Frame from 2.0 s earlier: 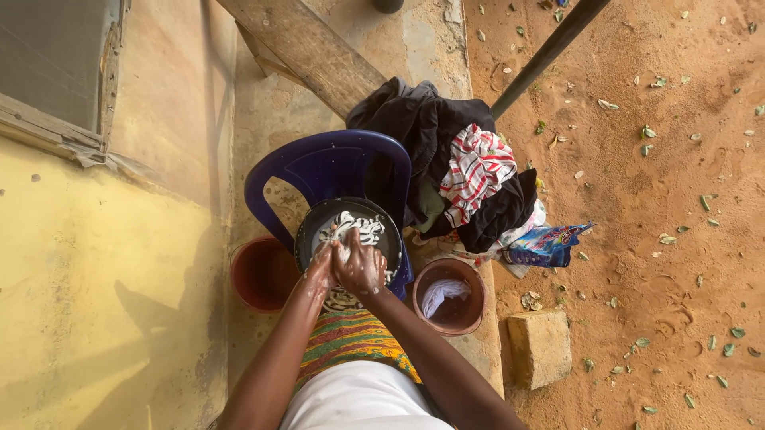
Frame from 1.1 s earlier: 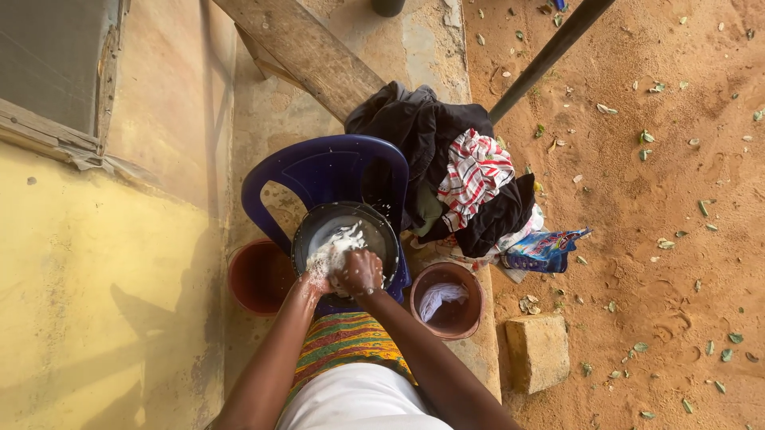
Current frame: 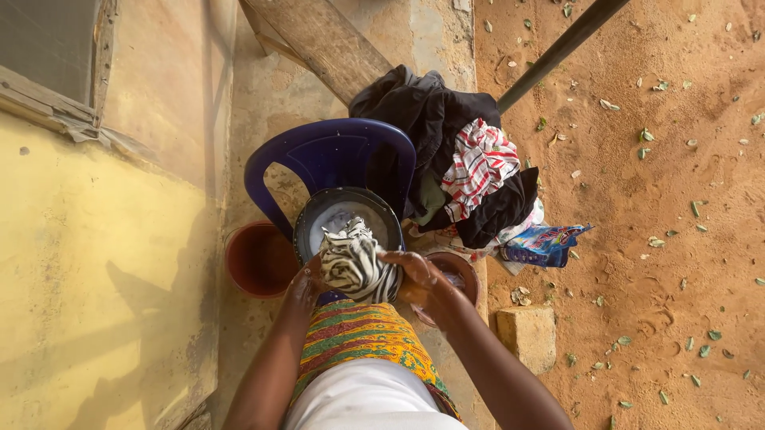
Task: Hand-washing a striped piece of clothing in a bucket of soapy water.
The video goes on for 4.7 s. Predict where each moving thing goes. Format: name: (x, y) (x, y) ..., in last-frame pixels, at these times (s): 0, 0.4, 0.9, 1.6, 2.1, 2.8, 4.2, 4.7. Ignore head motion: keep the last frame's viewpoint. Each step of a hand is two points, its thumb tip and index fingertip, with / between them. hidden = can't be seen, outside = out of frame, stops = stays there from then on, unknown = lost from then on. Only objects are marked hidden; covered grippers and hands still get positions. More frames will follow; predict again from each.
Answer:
black and white striped garment: (355, 260) (357, 277) (353, 255) (346, 261) (327, 250) (334, 250) (332, 245) (327, 253)
left hand: (322, 262)/(335, 266) (331, 254)/(345, 256) (338, 255)/(347, 252) (341, 239)/(336, 238) (337, 238)/(324, 234) (310, 253)/(297, 251) (341, 220)/(321, 211) (319, 218)/(356, 210)
right hand: (381, 257)/(367, 259) (377, 284)/(373, 271) (373, 238)/(362, 250) (363, 266)/(342, 277) (339, 262)/(313, 265) (355, 276)/(333, 274) (326, 257)/(343, 242) (341, 255)/(319, 267)

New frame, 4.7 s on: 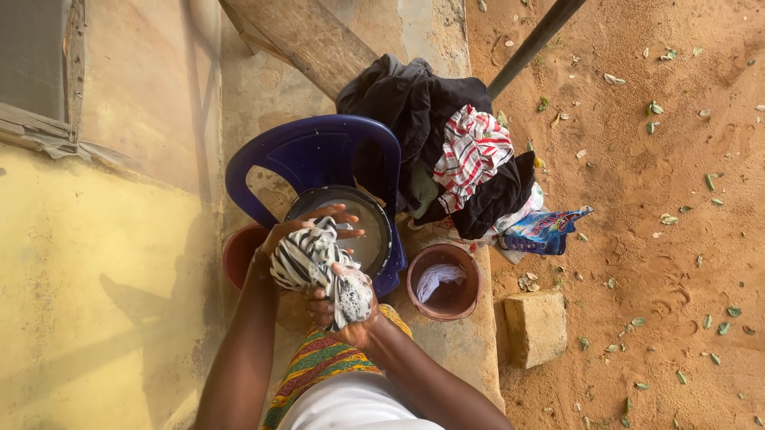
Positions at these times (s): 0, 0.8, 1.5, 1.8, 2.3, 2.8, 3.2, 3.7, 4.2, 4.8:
black and white striped garment: (318, 263) (335, 260) (339, 248) (343, 248) (343, 244) (349, 239) (346, 227) (322, 215) (291, 226) (314, 272)
left hand: (307, 227)/(345, 216) (329, 216)/(336, 204) (340, 219)/(310, 218) (338, 218)/(326, 221) (328, 218)/(331, 211) (314, 234)/(319, 216) (305, 258)/(318, 207) (249, 200)/(247, 176) (133, 205)/(127, 156) (235, 224)/(235, 187)
right hand: (332, 264)/(310, 277) (336, 265)/(324, 271) (323, 262)/(330, 247) (337, 265)/(343, 254) (334, 264)/(357, 241) (388, 234)/(393, 216) (387, 212)/(369, 203) (422, 174)/(416, 160) (468, 140)/(447, 138) (646, 62)/(573, 39)

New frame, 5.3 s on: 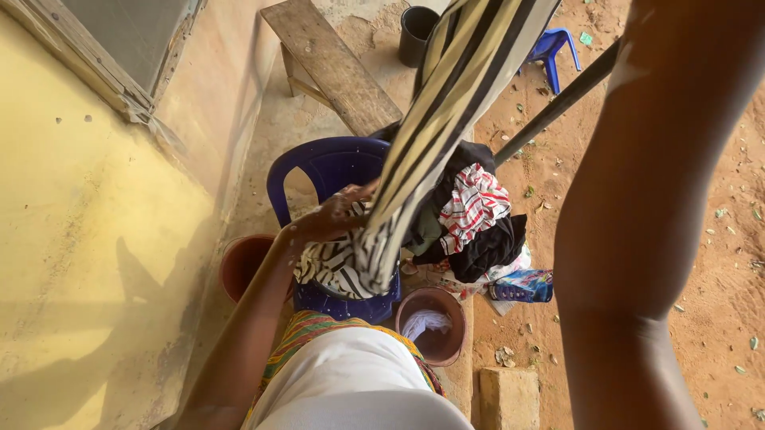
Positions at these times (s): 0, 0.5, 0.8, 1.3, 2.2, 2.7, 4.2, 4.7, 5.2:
black and white striped garment: (385, 221) (382, 192) (353, 207) (368, 212) (359, 219) (358, 248) (371, 248) (385, 227) (361, 247)
left hand: (367, 207)/(376, 184) (347, 176)/(355, 177) (377, 161)/(379, 164) (346, 164)/(353, 167) (345, 186)/(347, 206) (337, 175)/(345, 197) (354, 176)/(363, 191) (349, 176)/(349, 201) (358, 178)/(360, 202)

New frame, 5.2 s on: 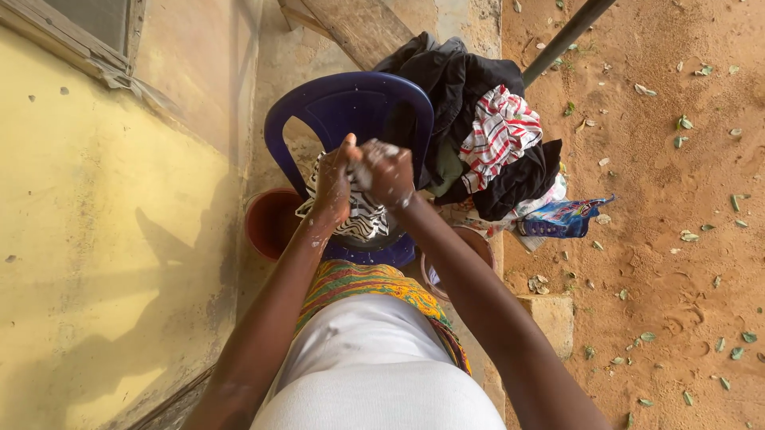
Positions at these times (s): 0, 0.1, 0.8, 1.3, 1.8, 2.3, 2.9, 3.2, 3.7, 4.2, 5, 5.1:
black and white striped garment: (361, 213) (364, 210) (376, 192) (394, 180) (362, 195) (331, 186) (343, 205) (377, 222) (357, 218) (376, 212) (391, 223) (362, 230)
left hand: (349, 138)/(354, 164) (354, 124)/(366, 149) (357, 102)/(359, 141) (360, 133)/(360, 164) (346, 171)/(353, 171) (262, 128)/(283, 137) (317, 152)/(330, 171) (325, 154)/(333, 181) (341, 166)/(365, 173) (348, 168)/(357, 178) (339, 174)/(342, 190) (338, 168)/(345, 178)
right hand: (344, 166)/(354, 166) (343, 163)/(356, 159) (364, 131)/(369, 124) (326, 190)/(339, 190) (410, 135)/(413, 145) (453, 183)/(453, 169) (339, 174)/(333, 149) (304, 218)/(311, 205) (332, 174)/(341, 171) (321, 205)/(330, 197) (317, 218)/(325, 206) (325, 202)/(332, 192)

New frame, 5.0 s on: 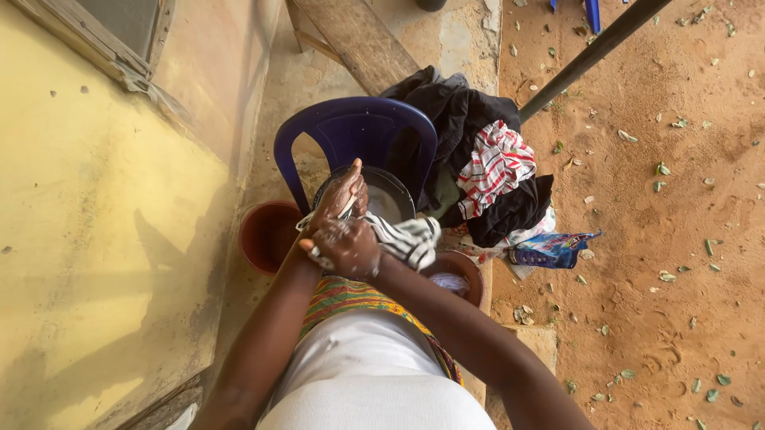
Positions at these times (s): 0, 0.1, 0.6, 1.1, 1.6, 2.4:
black and white striped garment: (392, 236) (364, 241) (358, 230) (368, 215) (362, 219) (365, 234)
left hand: (343, 185)/(345, 201) (345, 179)/(351, 190) (354, 167)/(367, 177) (339, 164)/(346, 186) (351, 176)/(357, 189) (343, 188)/(366, 177)
right hand: (322, 226)/(331, 215) (331, 211)/(339, 202) (342, 184)/(349, 184) (393, 164)/(410, 163) (382, 179)/(382, 171) (343, 193)/(354, 197)

